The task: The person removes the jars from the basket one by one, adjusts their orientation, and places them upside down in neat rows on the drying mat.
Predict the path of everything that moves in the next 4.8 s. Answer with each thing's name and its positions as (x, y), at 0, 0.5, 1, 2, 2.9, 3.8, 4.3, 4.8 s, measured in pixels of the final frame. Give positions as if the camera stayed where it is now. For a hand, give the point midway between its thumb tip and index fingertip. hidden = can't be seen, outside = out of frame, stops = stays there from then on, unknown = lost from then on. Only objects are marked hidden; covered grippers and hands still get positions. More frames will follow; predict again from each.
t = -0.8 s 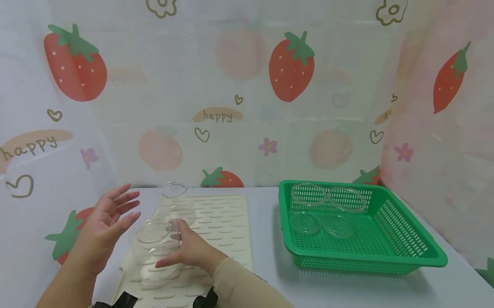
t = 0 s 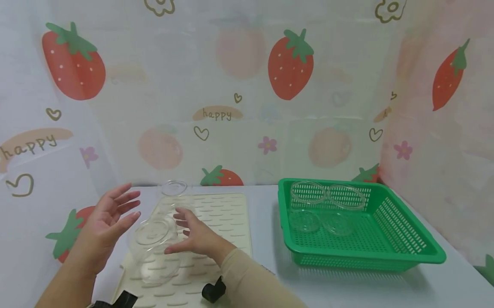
left hand: (140, 196) (147, 193) (160, 187) (212, 188) (252, 199) (259, 210) (259, 212) (256, 214)
right hand: (172, 223) (189, 202) (211, 189) (280, 177) (340, 172) (341, 184) (343, 190) (342, 195)

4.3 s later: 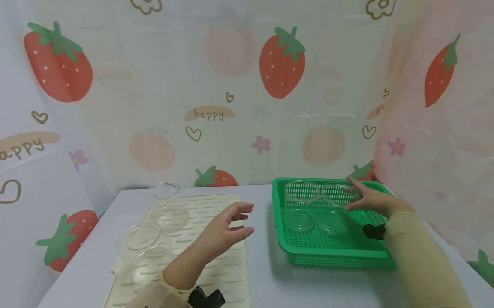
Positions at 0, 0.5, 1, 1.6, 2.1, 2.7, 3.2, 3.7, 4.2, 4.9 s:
clear plastic jar: (337, 209) (337, 209) (336, 208) (336, 208) (336, 209) (338, 205) (344, 199) (349, 192) (353, 183) (331, 177)
right hand: (337, 189) (336, 193) (336, 192) (334, 191) (334, 191) (336, 188) (343, 184) (351, 178) (350, 171) (332, 164)

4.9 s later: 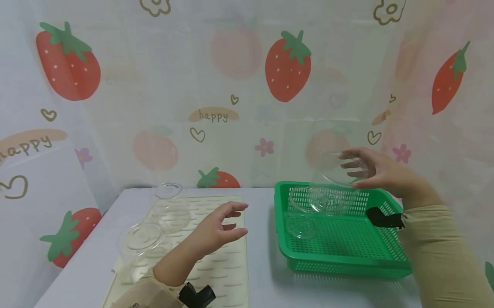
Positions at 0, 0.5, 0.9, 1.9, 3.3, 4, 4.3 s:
clear plastic jar: (334, 183) (306, 181) (284, 181) (257, 197) (245, 202) (247, 211) (246, 216)
left hand: (245, 214) (244, 213) (241, 210) (230, 199) (218, 197) (220, 200) (222, 202)
right hand: (336, 169) (310, 169) (294, 170) (279, 187) (274, 191) (273, 181) (260, 187)

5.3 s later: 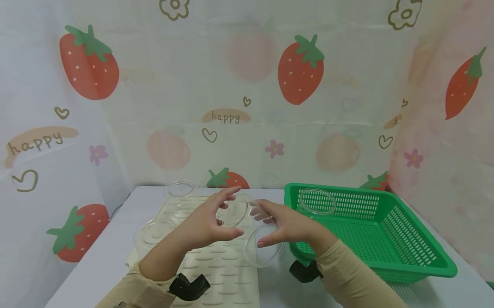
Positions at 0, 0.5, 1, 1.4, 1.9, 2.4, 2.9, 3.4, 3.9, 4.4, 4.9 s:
clear plastic jar: (251, 229) (242, 227) (230, 223) (229, 210) (226, 200) (229, 197) (230, 199) stops
left hand: (240, 204) (235, 202) (222, 197) (205, 193) (196, 195) (192, 198) (190, 198) (190, 200) stops
right hand: (248, 218) (241, 215) (231, 211) (233, 198) (226, 188) (234, 186) (233, 188) (231, 196) (232, 196) (241, 187) (241, 176)

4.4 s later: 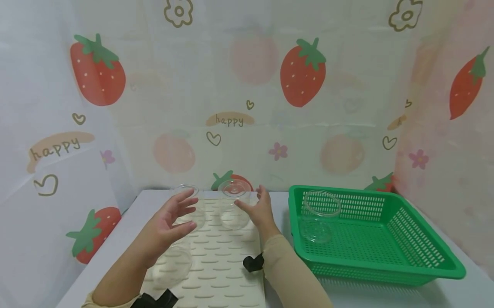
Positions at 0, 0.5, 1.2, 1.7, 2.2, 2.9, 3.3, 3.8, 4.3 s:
left hand: (196, 203) (198, 203) (205, 199) (211, 198) (213, 200) (219, 203) (220, 204) unknown
right hand: (245, 190) (245, 178) (252, 161) (269, 159) (297, 171) (320, 183) (318, 190) (317, 196) (316, 198)

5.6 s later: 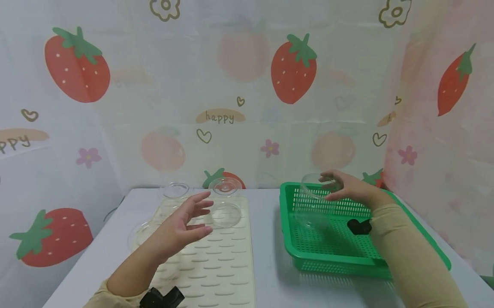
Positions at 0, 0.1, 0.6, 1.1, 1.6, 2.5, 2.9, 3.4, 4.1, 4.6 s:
clear plastic jar: (317, 199) (317, 198) (318, 189) (313, 183) (293, 185) (259, 205) (250, 205) (246, 206) (241, 210) (244, 222)
left hand: (212, 207) (212, 207) (214, 208) (219, 209) (227, 211) (230, 205) (225, 202) (219, 199) (215, 200) (224, 207)

